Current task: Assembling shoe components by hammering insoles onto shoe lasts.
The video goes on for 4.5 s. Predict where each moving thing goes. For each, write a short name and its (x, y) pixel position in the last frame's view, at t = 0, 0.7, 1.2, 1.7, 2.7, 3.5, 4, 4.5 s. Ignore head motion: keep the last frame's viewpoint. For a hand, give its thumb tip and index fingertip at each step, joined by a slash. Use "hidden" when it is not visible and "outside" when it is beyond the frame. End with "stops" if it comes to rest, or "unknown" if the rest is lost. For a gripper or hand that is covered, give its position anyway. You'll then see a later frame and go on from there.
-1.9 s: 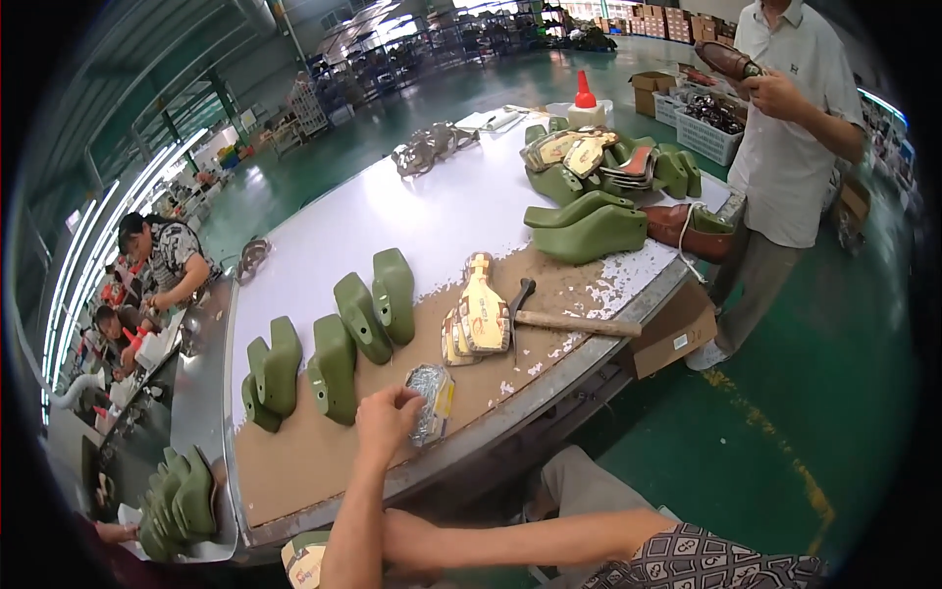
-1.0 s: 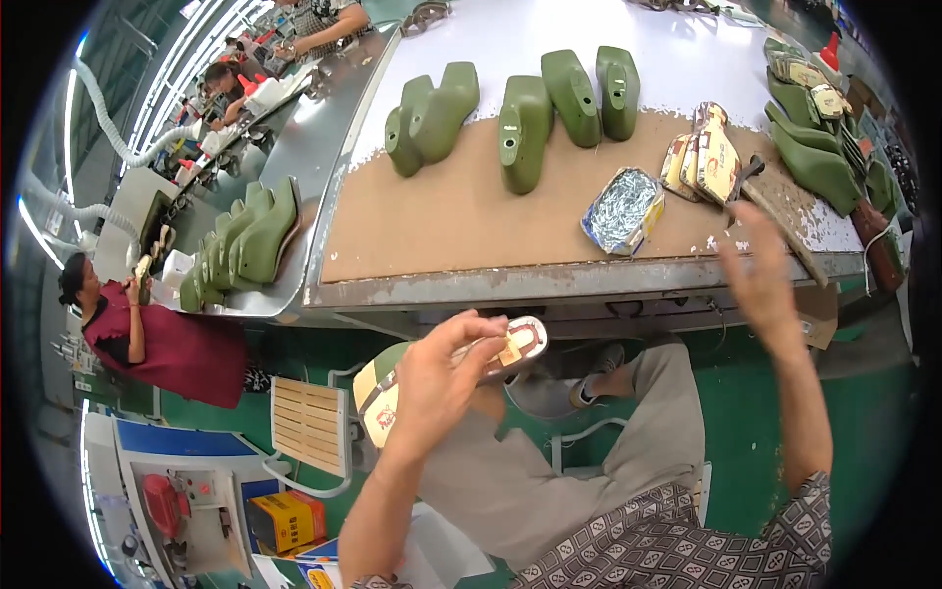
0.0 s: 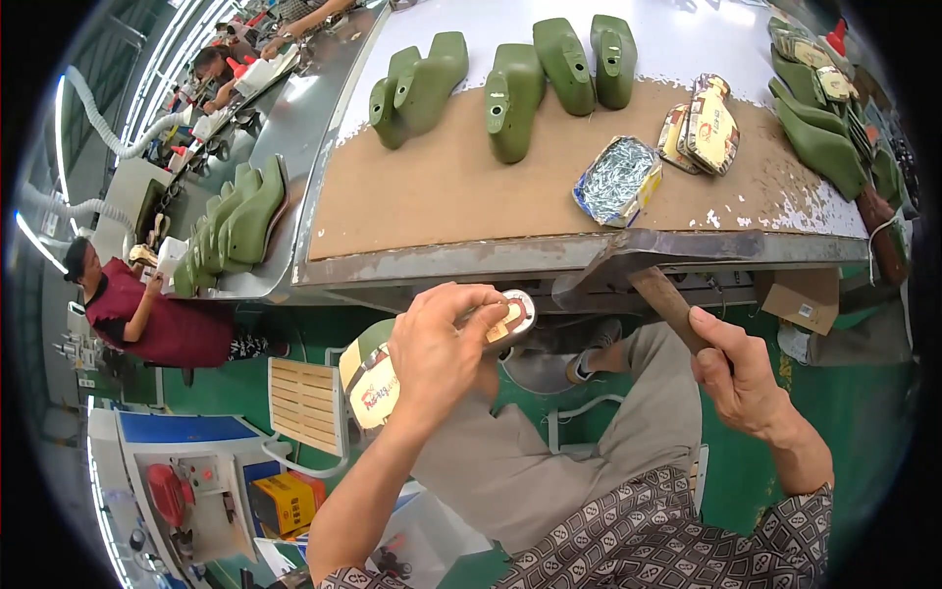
wooden-handled hammer: (662, 294) (619, 265) (627, 278) (577, 287) (598, 255) (784, 219) (808, 218) (808, 218)
green shoe last with insole: (430, 353) (428, 343) (434, 338) (424, 344) (428, 342) (393, 312) (353, 201) (359, 199)
yellow printed insole: (711, 122) (711, 122) (711, 122) (711, 122) (711, 122) (711, 122) (711, 122) (739, 122)
left hand: (494, 312)/(491, 303) (494, 348)/(476, 292) (477, 354)/(466, 296) (489, 354)/(466, 301) (475, 354)/(459, 315) (428, 294)/(373, 234) (365, 240)/(342, 249) (502, 179)/(478, 141)
right hand: (701, 356)/(691, 310) (678, 346)/(660, 290) (675, 361)/(669, 298) (652, 364)/(629, 304) (630, 351)/(621, 285) (800, 276)/(811, 238) (756, 175)/(753, 140) (760, 152)/(732, 131)

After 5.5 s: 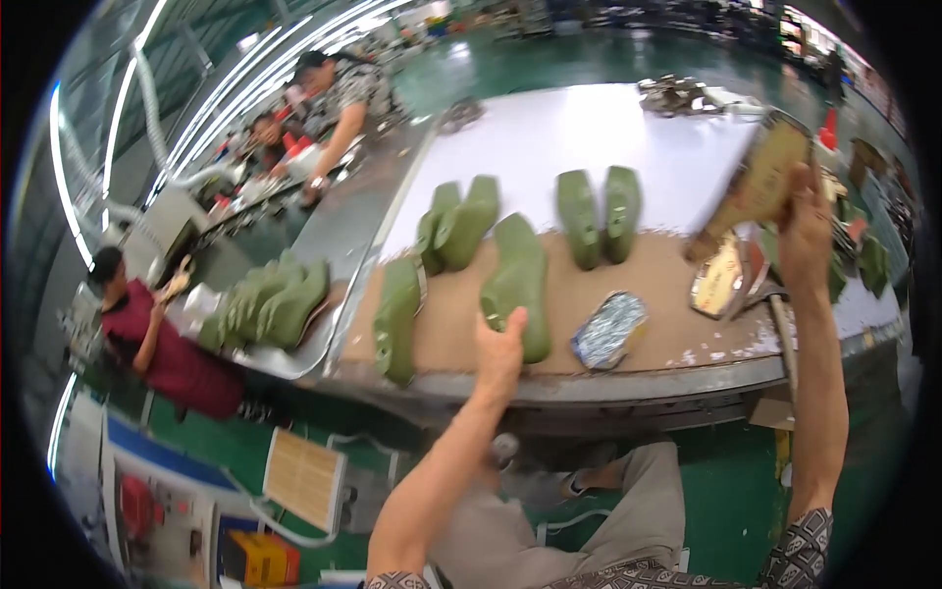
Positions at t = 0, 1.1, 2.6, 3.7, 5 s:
wooden-handled hammer: (783, 331) (783, 331) (783, 331) (792, 319) (556, 408)
green shoe last: (515, 287) (523, 332) (402, 440) (443, 442) (437, 442)
yellow printed insole: (752, 184) (548, 232) (389, 441) (443, 442) (436, 443)
left hand: (520, 309)/(502, 292) (509, 371)/(508, 348) (601, 328)/(596, 325) (472, 425)/(476, 410) (509, 444)/(500, 425)
right hand: (789, 173)/(773, 155) (579, 266)/(555, 291) (464, 469)/(442, 426) (805, 346)/(799, 313) (618, 467)/(590, 424)

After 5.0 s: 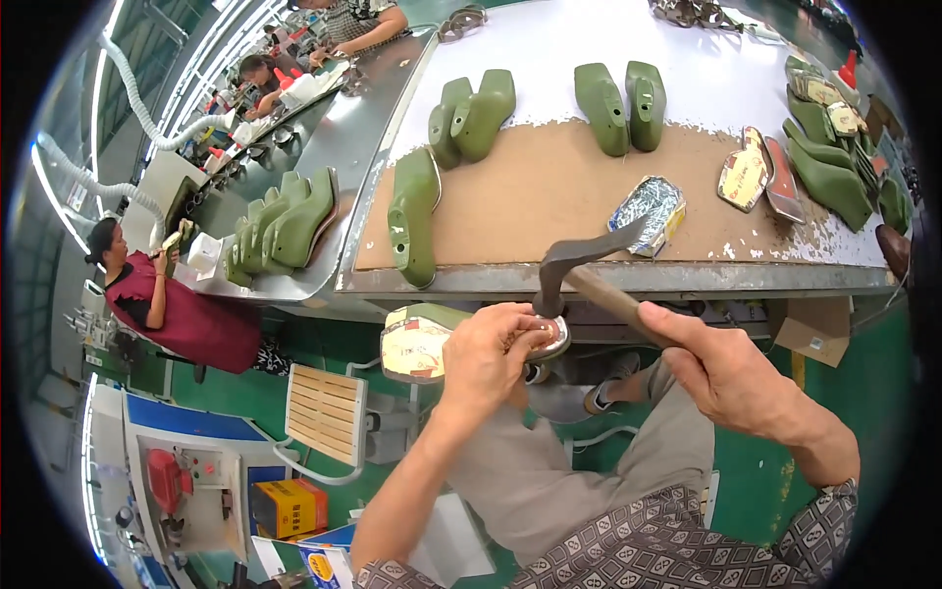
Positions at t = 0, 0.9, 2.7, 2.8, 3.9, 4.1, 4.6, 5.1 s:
wooden-handled hammer: (603, 293) (725, 269) (653, 336) (654, 336) (601, 321) (656, 287) (611, 298) (639, 292)
left hand: (548, 341)/(536, 319) (520, 366)/(525, 310) (484, 363)/(511, 311) (484, 364)/(510, 311) (519, 368)/(511, 314) (521, 369)/(511, 314) (526, 367)/(512, 314) (530, 367)/(510, 312)
right hand: (674, 362)/(647, 307) (697, 381)/(706, 317) (674, 398)/(669, 354) (675, 398)/(670, 354) (640, 387)/(637, 331) (659, 372)/(666, 314) (651, 366)/(646, 311) (652, 373)/(645, 322)

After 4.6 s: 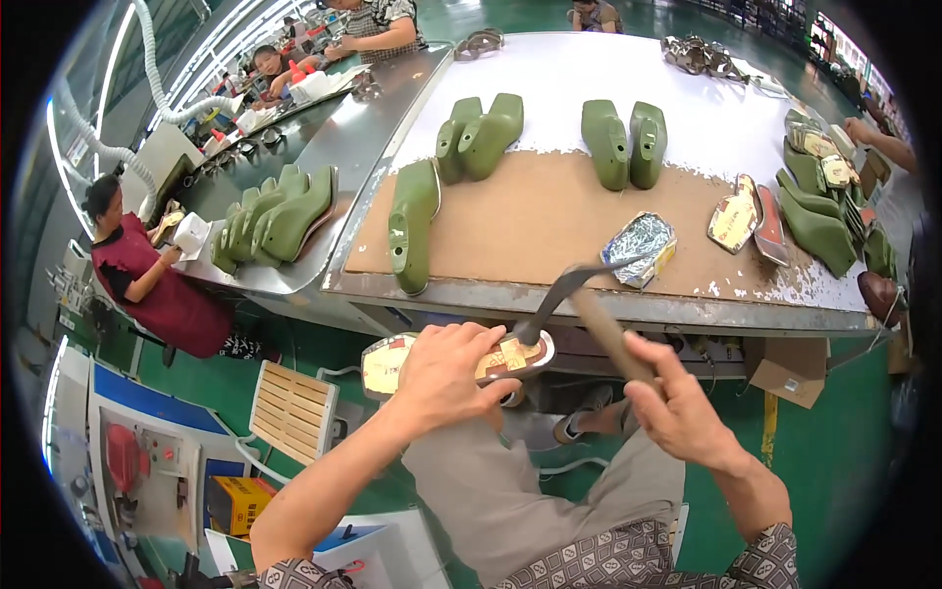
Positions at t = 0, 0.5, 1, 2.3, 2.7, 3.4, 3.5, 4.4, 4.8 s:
wooden-handled hammer: (601, 324) (629, 320) (679, 363) (728, 348) (783, 282) (665, 290) (703, 305) (752, 298) (758, 306)
green shoe last with insole: (414, 224) (414, 224) (414, 224) (420, 239) (403, 224) (422, 235) (422, 239) (445, 235) (440, 232)
left hand: (509, 385)/(501, 331) (514, 385)/(500, 329) (436, 251)/(404, 196) (416, 232)/(429, 220) (437, 241)/(395, 222) (454, 249)/(407, 231) (442, 242)/(405, 227) (418, 269)/(404, 221) (427, 269)/(414, 245)
right hand: (636, 392)/(635, 338) (637, 398)/(635, 347) (677, 419)/(688, 372) (649, 381)/(692, 343) (700, 376)/(754, 320) (655, 372)/(681, 322) (686, 371)/(712, 328) (772, 342)/(775, 315) (727, 351)/(733, 326)

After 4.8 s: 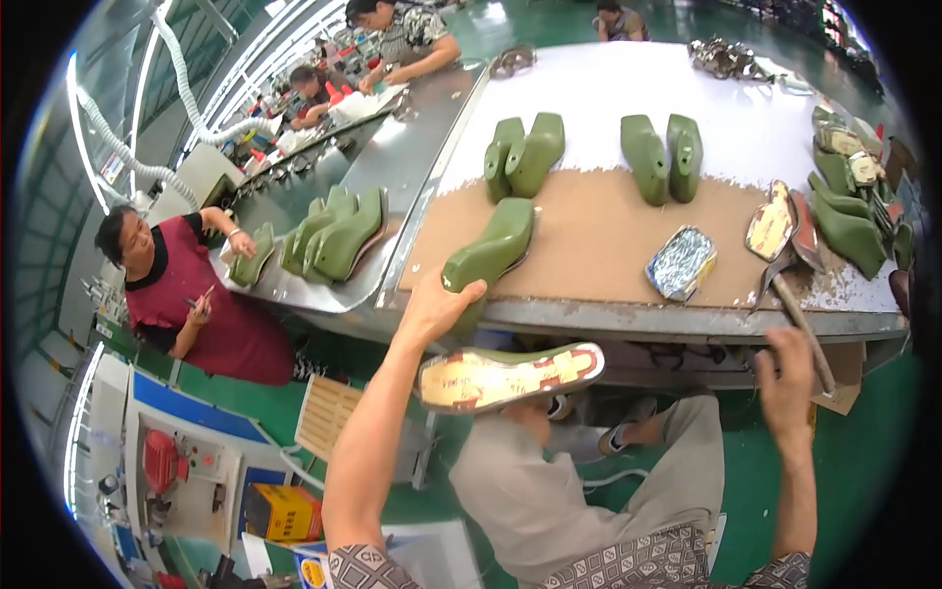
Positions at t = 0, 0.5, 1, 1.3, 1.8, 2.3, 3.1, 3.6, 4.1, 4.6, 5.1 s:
wooden-handled hammer: (793, 314) (793, 314) (793, 314) (793, 314) (793, 314) (793, 314) (793, 314) (793, 298) (680, 386) (651, 394) (638, 326)
green shoe last with insole: (490, 255) (509, 238) (510, 240) (510, 240) (510, 240) (510, 240) (529, 216) (464, 253) (484, 291) (475, 292) (463, 270)
green shoe last: (508, 375) (508, 375) (505, 378) (501, 375) (480, 351) (572, 242) (621, 242) (583, 229) stops
yellow printed insole: (508, 378) (508, 378) (505, 380) (501, 378) (479, 358) (584, 192) hidden hidden hidden hidden hidden
left hand: (477, 289)/(464, 266) (523, 254)/(486, 247) (426, 377)/(417, 357) (422, 371)/(429, 355) (407, 363)/(429, 322) (574, 221)/(568, 215) (527, 260)/(513, 222) (483, 263)/(438, 246) (467, 276)/(494, 276) (478, 293)/(490, 285) (491, 299)/(456, 283)
right hand: (765, 359)/(769, 333) (641, 433)/(640, 406) (596, 408)/(592, 363) (567, 394)/(552, 347) (543, 405)/(544, 346) (619, 342)/(602, 326) (596, 192)/(583, 198) (809, 330)/(804, 295) (671, 412)/(683, 389) (625, 410)/(633, 399) (634, 370)/(646, 315)

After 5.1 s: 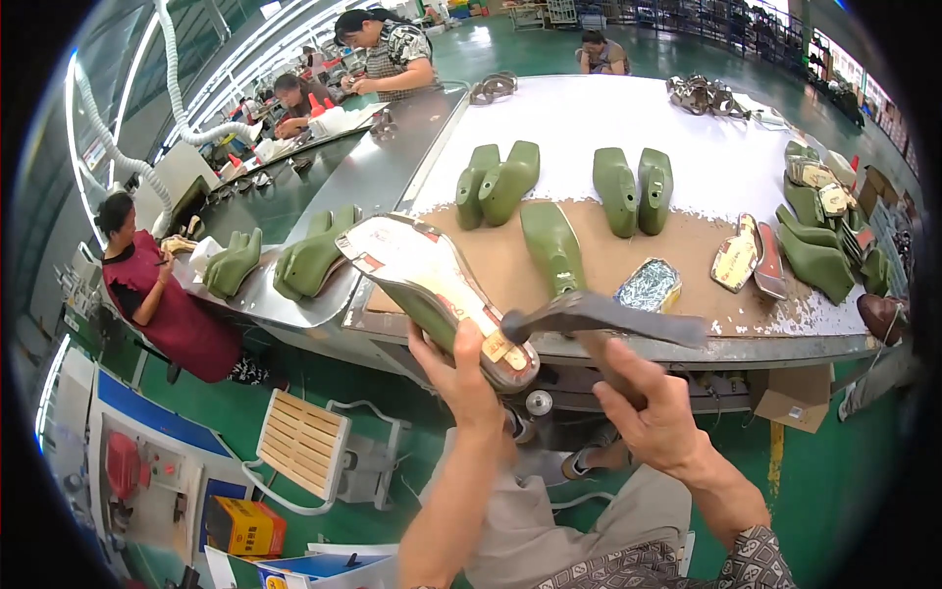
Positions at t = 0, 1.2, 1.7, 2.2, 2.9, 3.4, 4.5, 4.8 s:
wooden-handled hammer: (606, 353) (756, 321) (761, 331) (769, 331) stops
green shoe last with insole: (437, 294) (518, 247) (548, 180) (539, 192) stops
green shoe last: (553, 250) (566, 259) (585, 188) stops
green shoe last: (615, 191) (615, 191) (615, 191) (607, 193) (596, 224) (601, 217) (478, 401) (459, 406)
yellow insole with red underside: (768, 261) (768, 261) (768, 261) (766, 254) (783, 261) (758, 215) (470, 378) (445, 389)
left hand: (463, 324)/(427, 307) (557, 309)/(519, 302) (570, 211)/(543, 194) (610, 216)/(592, 177) (587, 258)/(575, 214) (592, 254)/(575, 214) (392, 370)/(399, 343) (381, 391)/(385, 379)
right hand: (601, 395)/(614, 343) (762, 350)/(763, 330) (757, 351)/(761, 329) (781, 282)/(777, 260) (798, 281)/(800, 272) (765, 232)/(763, 239) (533, 419)/(529, 351) (511, 414)/(498, 362)

